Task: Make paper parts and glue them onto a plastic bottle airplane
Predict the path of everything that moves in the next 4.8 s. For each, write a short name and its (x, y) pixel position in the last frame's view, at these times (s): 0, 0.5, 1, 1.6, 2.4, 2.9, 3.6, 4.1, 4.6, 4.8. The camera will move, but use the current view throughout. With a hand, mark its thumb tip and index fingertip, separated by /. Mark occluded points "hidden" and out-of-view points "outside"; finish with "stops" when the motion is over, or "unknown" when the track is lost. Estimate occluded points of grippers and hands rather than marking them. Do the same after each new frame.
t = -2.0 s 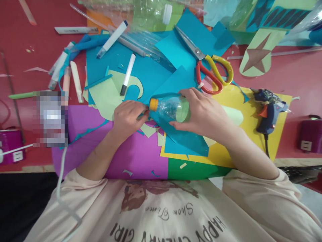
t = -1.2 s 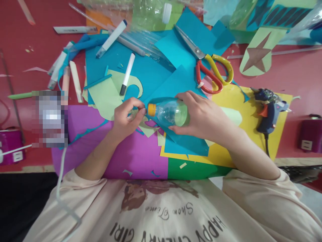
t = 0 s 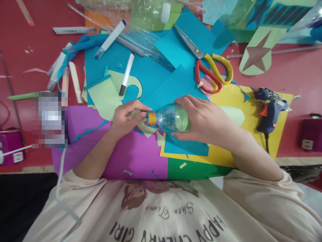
left hand: (148, 115)/(150, 113) (147, 115)/(151, 115) (147, 113)/(150, 112) (147, 110)/(150, 108) (148, 109)/(147, 108) (149, 110)/(149, 105) (150, 117)/(149, 114) (151, 118)/(150, 116) (149, 114)/(149, 117) (154, 117)/(148, 115)
right hand: (171, 131)/(172, 108) (172, 133)/(173, 109) (171, 131)/(172, 107) (172, 131)/(175, 103) (172, 129)/(174, 103) (171, 125)/(175, 101) (167, 123)/(175, 103) stops

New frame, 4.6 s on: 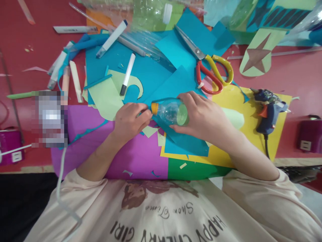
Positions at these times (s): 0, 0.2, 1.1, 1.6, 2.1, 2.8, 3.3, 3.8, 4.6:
clear plastic bottle with orange cap and green paper wrap: (196, 114) (197, 114) (198, 115) (201, 118) (200, 120) (201, 122) (202, 119) stops
left hand: (150, 114)/(150, 117) (155, 117)/(149, 115) (153, 117)/(149, 117) (158, 123)/(149, 126) (152, 116)/(156, 112) (153, 118)/(153, 118) (152, 115)/(155, 114) stops
right hand: (168, 124)/(176, 105) (169, 123)/(177, 103) (172, 125)/(178, 106) (178, 128)/(179, 109) (177, 132)/(179, 112) (177, 133)/(178, 115) (178, 131)/(179, 110) (178, 130)/(178, 108) (180, 133)/(178, 108)

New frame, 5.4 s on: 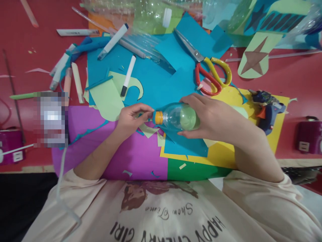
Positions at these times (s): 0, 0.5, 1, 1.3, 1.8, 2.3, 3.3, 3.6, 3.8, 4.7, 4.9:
clear plastic bottle with orange cap and green paper wrap: (201, 117) (197, 117) (194, 117) (193, 119) stops
small blue paper sheet: (170, 124) (166, 123) (164, 122) (163, 123) stops
left hand: (154, 113)/(152, 114) (153, 111)/(146, 117) (152, 109)/(145, 117) (150, 110)/(144, 117) (149, 112)/(142, 118) (150, 111)/(143, 118) (150, 113)/(139, 120) (153, 112)/(141, 119) (153, 114)/(141, 112) (155, 114)/(142, 114) (155, 114)/(146, 112)
right hand: (179, 130)/(178, 105) (172, 126)/(177, 109) (170, 123)/(175, 108) (169, 124)/(173, 109) (168, 127)/(171, 109) (167, 127)/(172, 110) (168, 128)/(172, 114) (168, 126)/(173, 111) (167, 125)/(174, 109) (167, 129)/(171, 113) (167, 127)/(172, 111)

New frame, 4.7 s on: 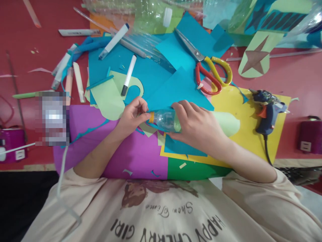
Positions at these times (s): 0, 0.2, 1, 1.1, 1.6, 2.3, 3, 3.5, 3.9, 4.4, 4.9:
clear plastic bottle with orange cap and green paper wrap: (194, 121) (194, 120) (191, 122) (188, 125) (184, 128) (189, 120) (200, 26) stops
small blue paper sheet: (164, 125) (164, 124) (161, 124) (158, 128) (154, 133) (160, 124) (149, 109) (162, 118) (166, 119) (171, 118) (172, 113)
white marker with black tip: (129, 75) (129, 75) (129, 75) (129, 75) (129, 75) (129, 75) (129, 75) (129, 75) (129, 75) (134, 83) (132, 74)
left hand: (155, 113)/(142, 114) (155, 113)/(147, 111) (139, 105)/(154, 101) (134, 105)/(155, 96) (142, 109)/(154, 96) (151, 109)/(158, 106) (149, 106)/(141, 103) (159, 120)/(164, 109) (140, 101)/(143, 91) (121, 91)/(123, 78) (125, 90)/(124, 88)
right hand: (167, 128)/(172, 112) (167, 126)/(172, 110) (164, 131)/(171, 111) (162, 134)/(169, 115) (154, 139)/(162, 118) (161, 131)/(166, 110) (177, 65)/(174, 22) (167, 123)/(161, 117) (173, 115)/(168, 112) (169, 119)/(171, 104) (174, 117)/(170, 107)

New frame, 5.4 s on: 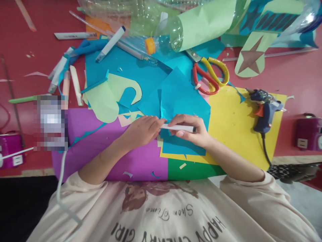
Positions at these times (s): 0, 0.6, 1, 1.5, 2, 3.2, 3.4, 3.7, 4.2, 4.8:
small blue paper sheet: (171, 111) (171, 111) (171, 111) (167, 115) (167, 118) stops
white marker with black tip: (177, 128) (179, 133) (197, 106) (204, 102) (198, 110) (185, 118) (185, 119) (184, 119) (184, 121) (187, 116)
black marker cap: (120, 92) (124, 90) (127, 89) stops
left hand: (161, 128)/(164, 124) (164, 136)/(164, 127) (143, 108)/(147, 95) (162, 133)/(170, 124) (161, 136)/(168, 127) (162, 137)/(168, 127) (162, 136)/(168, 127) (162, 137)/(168, 128) (162, 139)/(167, 131) (162, 138)/(168, 131)
right hand: (174, 135)/(167, 129) (171, 135)/(168, 134) (198, 98)/(189, 102) (200, 95)/(192, 97) (186, 104)/(185, 106) (170, 116)/(173, 119) (170, 118)/(171, 120) (169, 118)/(171, 120) (169, 120)/(170, 122) (173, 114)/(174, 117)

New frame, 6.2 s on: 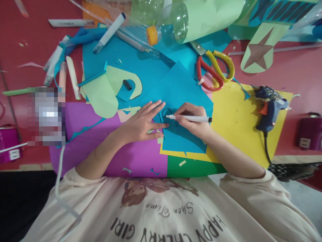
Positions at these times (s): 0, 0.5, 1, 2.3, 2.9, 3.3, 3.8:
small blue paper sheet: (168, 114) (168, 114) (168, 114) (168, 114) (168, 113) (173, 106) (172, 105)
white marker with black tip: (189, 118) (192, 118) (194, 118) (195, 116) (199, 108) (201, 111) (207, 117)
left hand: (162, 136)/(167, 128) (162, 136)/(167, 128) (162, 136)/(167, 128) (161, 135)/(168, 128) (163, 141)/(165, 133) (166, 140)/(172, 125) (166, 139)/(170, 121)
right hand: (175, 116)/(176, 119) (176, 117)/(178, 121) (178, 117)/(180, 120) (181, 114)/(183, 119) (186, 101)/(182, 100) (183, 103)/(184, 103) (189, 107)/(187, 108)

